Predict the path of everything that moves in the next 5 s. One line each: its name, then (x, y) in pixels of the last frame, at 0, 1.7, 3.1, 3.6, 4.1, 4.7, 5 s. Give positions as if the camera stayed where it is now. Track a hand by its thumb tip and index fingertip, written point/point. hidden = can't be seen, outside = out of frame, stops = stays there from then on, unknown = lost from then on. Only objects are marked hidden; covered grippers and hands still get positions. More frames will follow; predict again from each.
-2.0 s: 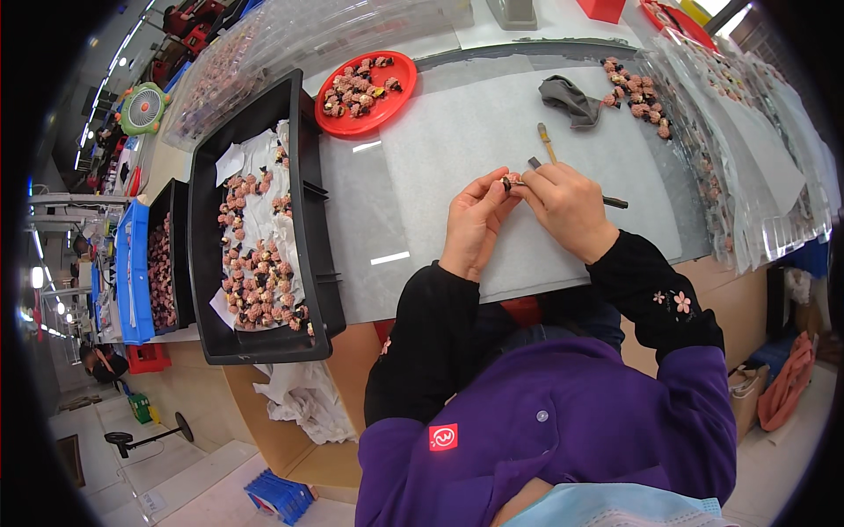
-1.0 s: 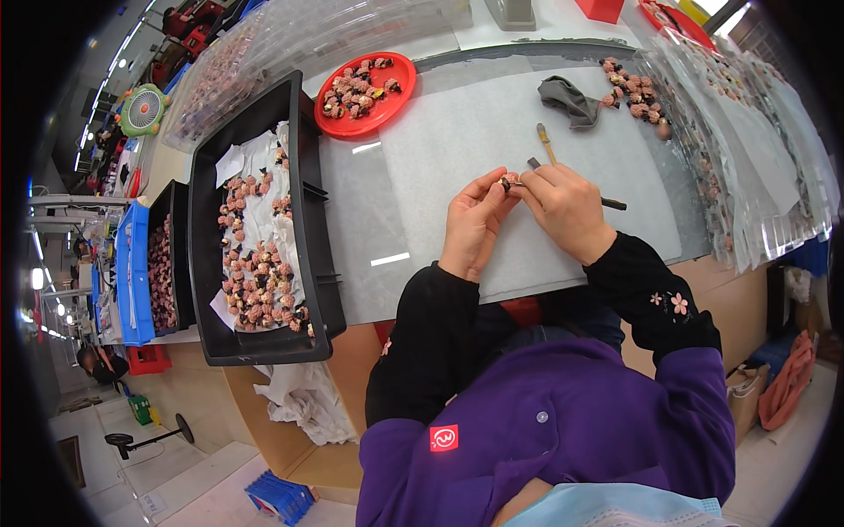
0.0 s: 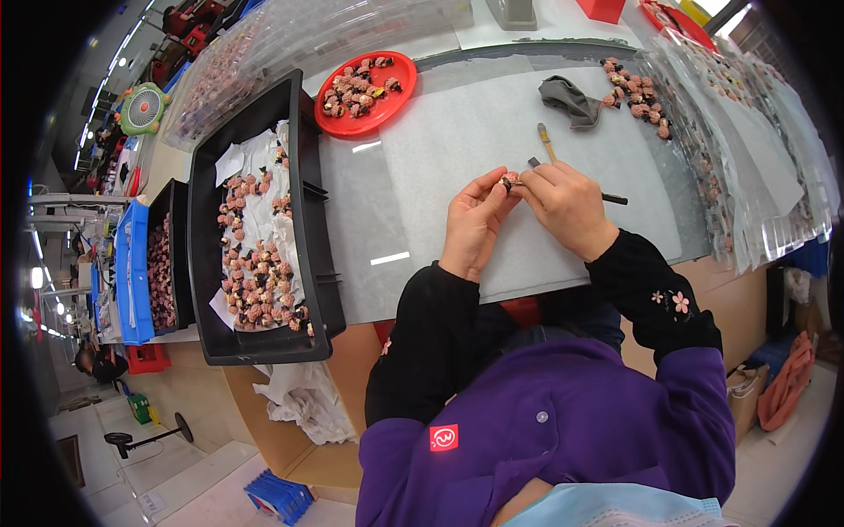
black craft knife: (607, 198) (605, 220) stops
left hand: (499, 183)/(505, 171) (500, 183)/(505, 167) (503, 188)/(504, 169) (504, 189)/(504, 169) (508, 193)/(505, 170) stops

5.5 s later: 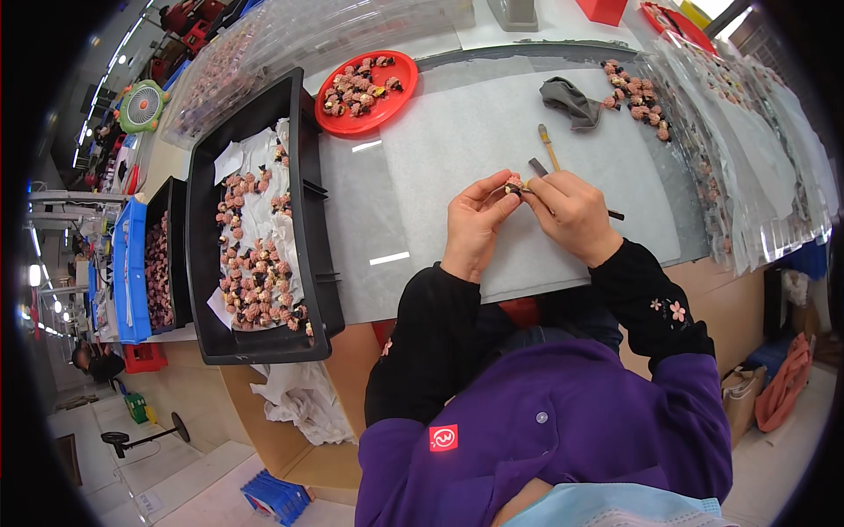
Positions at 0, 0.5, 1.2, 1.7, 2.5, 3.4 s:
small pink and black figurine: (513, 186) (513, 185) (513, 184) (510, 179) (506, 201) (509, 206)
black craft knife: (612, 213) (612, 217) (613, 215) (624, 172) (647, 202) (647, 202)
wooden-handled paintbrush: (553, 158) (553, 158) (553, 158) (553, 158) (580, 174) (609, 219)
right hand: (528, 194)/(533, 186) (531, 194)/(534, 183) (529, 192)/(533, 183) (595, 154)/(602, 143) (577, 161)/(566, 135) (560, 217)/(559, 213)

